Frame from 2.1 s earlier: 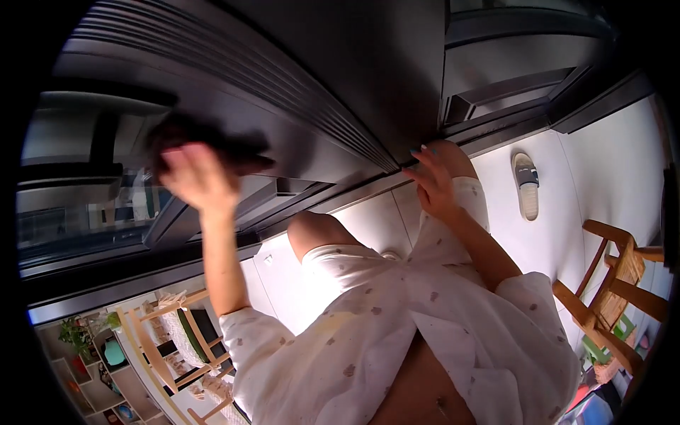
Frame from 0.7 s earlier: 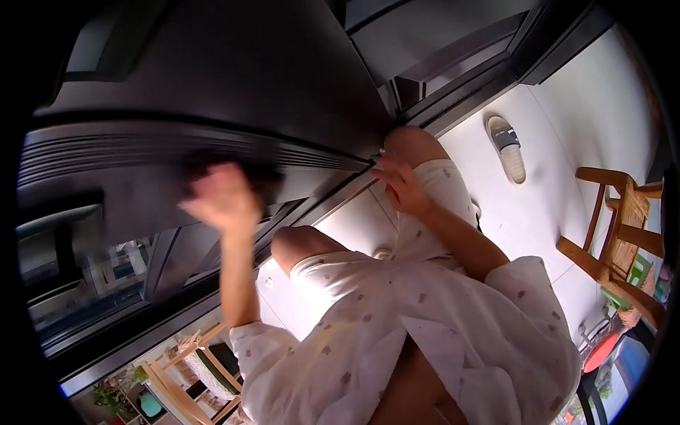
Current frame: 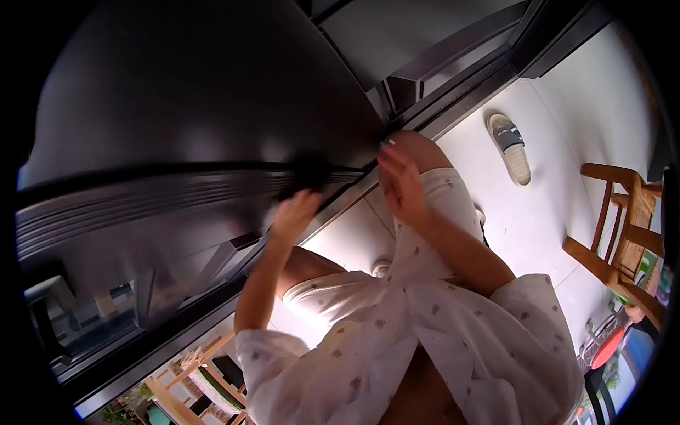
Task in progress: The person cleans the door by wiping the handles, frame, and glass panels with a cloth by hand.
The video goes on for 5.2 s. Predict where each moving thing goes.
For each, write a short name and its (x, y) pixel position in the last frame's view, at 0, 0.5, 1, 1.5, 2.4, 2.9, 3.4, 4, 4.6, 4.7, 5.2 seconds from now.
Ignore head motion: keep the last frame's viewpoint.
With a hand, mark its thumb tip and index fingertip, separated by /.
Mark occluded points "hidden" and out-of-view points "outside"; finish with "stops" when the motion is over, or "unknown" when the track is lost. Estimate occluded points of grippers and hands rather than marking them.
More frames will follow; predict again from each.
dark brown cloth: (306, 178) (364, 168) (195, 229) (355, 182) (333, 193) (202, 242) (175, 260) (209, 238) (168, 271) (150, 293) (239, 213)
left hand: (311, 203)/(317, 184) (354, 187)/(365, 172) (238, 209)/(191, 217) (341, 203)/(356, 191) (326, 212)/(336, 196) (229, 236)/(182, 252) (176, 251)/(148, 288) (217, 239)/(190, 260) (185, 259)/(155, 269) (157, 291)/(135, 298) (263, 202)/(229, 208)
right hand: (392, 180)/(378, 161) (392, 175)/(381, 157) (391, 175)/(378, 158) (386, 177)/(374, 163) (386, 178)/(372, 168) (392, 179)/(376, 169) (388, 187)/(372, 176) (385, 185)/(367, 177) stops

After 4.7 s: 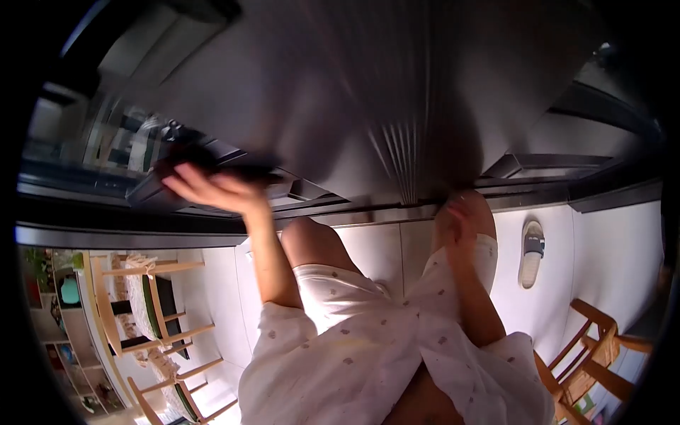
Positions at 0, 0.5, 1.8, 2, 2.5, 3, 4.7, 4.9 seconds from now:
dark brown cloth: (207, 170) (348, 166) (396, 195) (404, 210) (412, 250) hidden hidden hidden
left hand: (219, 173)/(182, 162) (369, 172)/(352, 155) (366, 209)/(375, 201) (375, 217)/(392, 213) (401, 259)/(411, 221) unknown
right hand: (454, 225)/(449, 208) (450, 221)/(446, 208) (452, 249)/(451, 235) (455, 277)/(454, 264) (472, 288)/(468, 269) unknown

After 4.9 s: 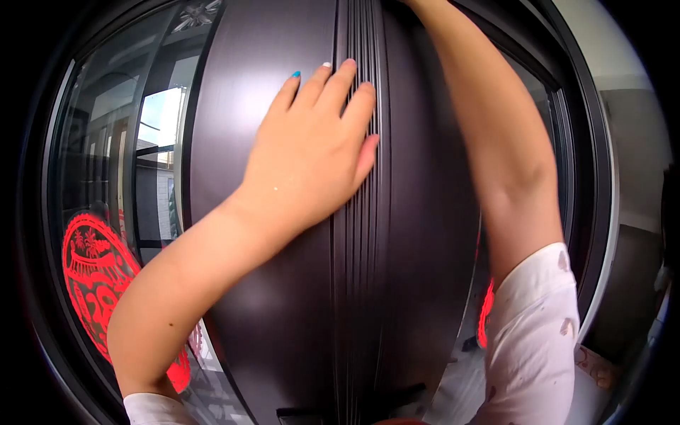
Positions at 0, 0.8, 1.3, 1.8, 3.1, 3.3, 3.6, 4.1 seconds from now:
left hand: (359, 135)/(365, 87) (134, 172)/(136, 152) (92, 158)/(93, 139) (54, 174)/(54, 163) (39, 181)/(37, 161) (41, 183)/(40, 164) (52, 175)/(52, 157) (43, 187)/(42, 166)
right hand: outside outside outside outside (76, 52)/(83, 46) unknown

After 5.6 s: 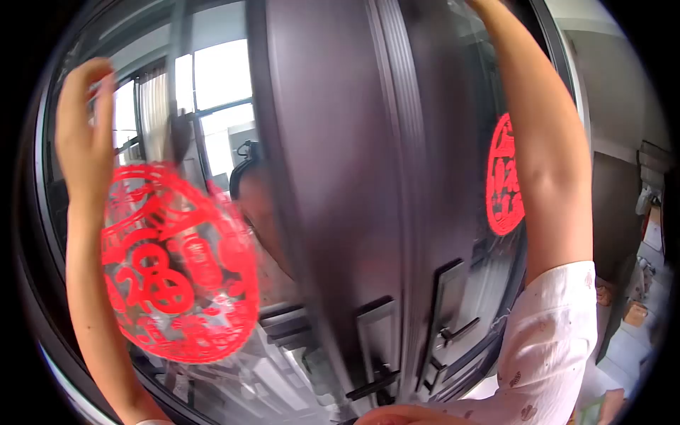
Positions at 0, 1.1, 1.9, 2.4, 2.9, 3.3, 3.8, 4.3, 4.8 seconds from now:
dark brown cloth: hidden hidden hidden (457, 241) (464, 214) (469, 188) (452, 197) (491, 253) (513, 292)

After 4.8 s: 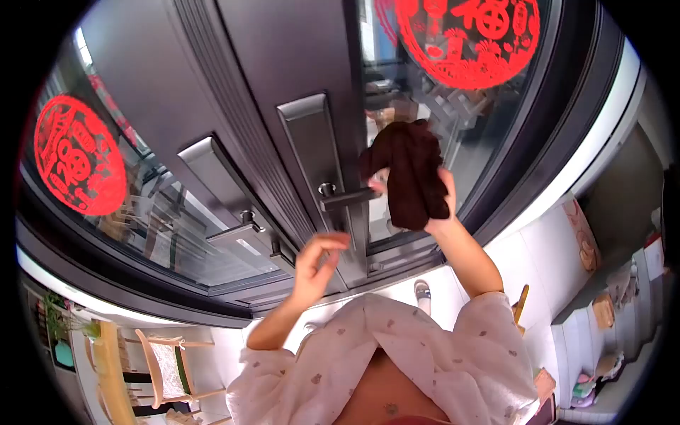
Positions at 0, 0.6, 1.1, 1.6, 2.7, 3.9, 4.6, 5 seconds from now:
dark brown cloth: (409, 172) (372, 243) (345, 258) (322, 260) (344, 252) (339, 277) (340, 265) (345, 274)
left hand: (335, 255)/(342, 248) (365, 286)/(360, 284) (342, 271)/(340, 254) (297, 249)/(309, 243) (340, 255)/(334, 248) (308, 257)/(315, 250) (310, 273)/(306, 263) (326, 286)/(318, 270)
right hand: (434, 165)/(393, 148) (381, 246)/(366, 241) (363, 256)/(349, 251) (340, 273)/(341, 263) (343, 250)/(344, 245) (343, 263)/(335, 269) (368, 250)/(368, 235) (365, 271)/(363, 255)

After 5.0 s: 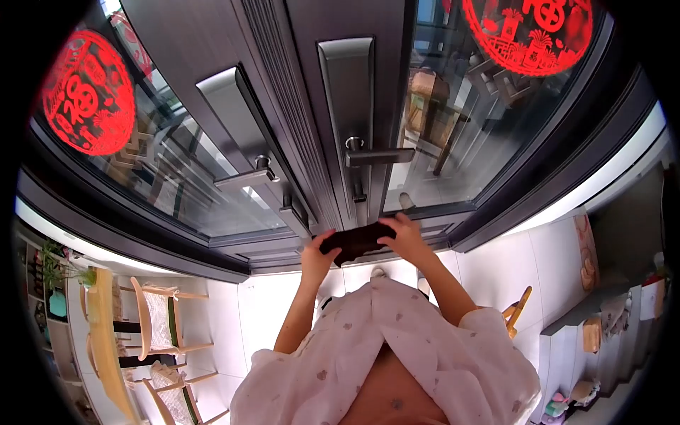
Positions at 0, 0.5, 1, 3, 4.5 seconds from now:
dark brown cloth: (357, 240) (365, 235) (363, 134) hidden hidden
left hand: (335, 249)/(329, 232) (350, 224)/(336, 222) (322, 155)/(324, 141) (240, 78)/(235, 54) (239, 73)/(232, 51)
right hand: (379, 240)/(380, 222) (392, 231)/(377, 220) (393, 135)/(394, 112) unknown

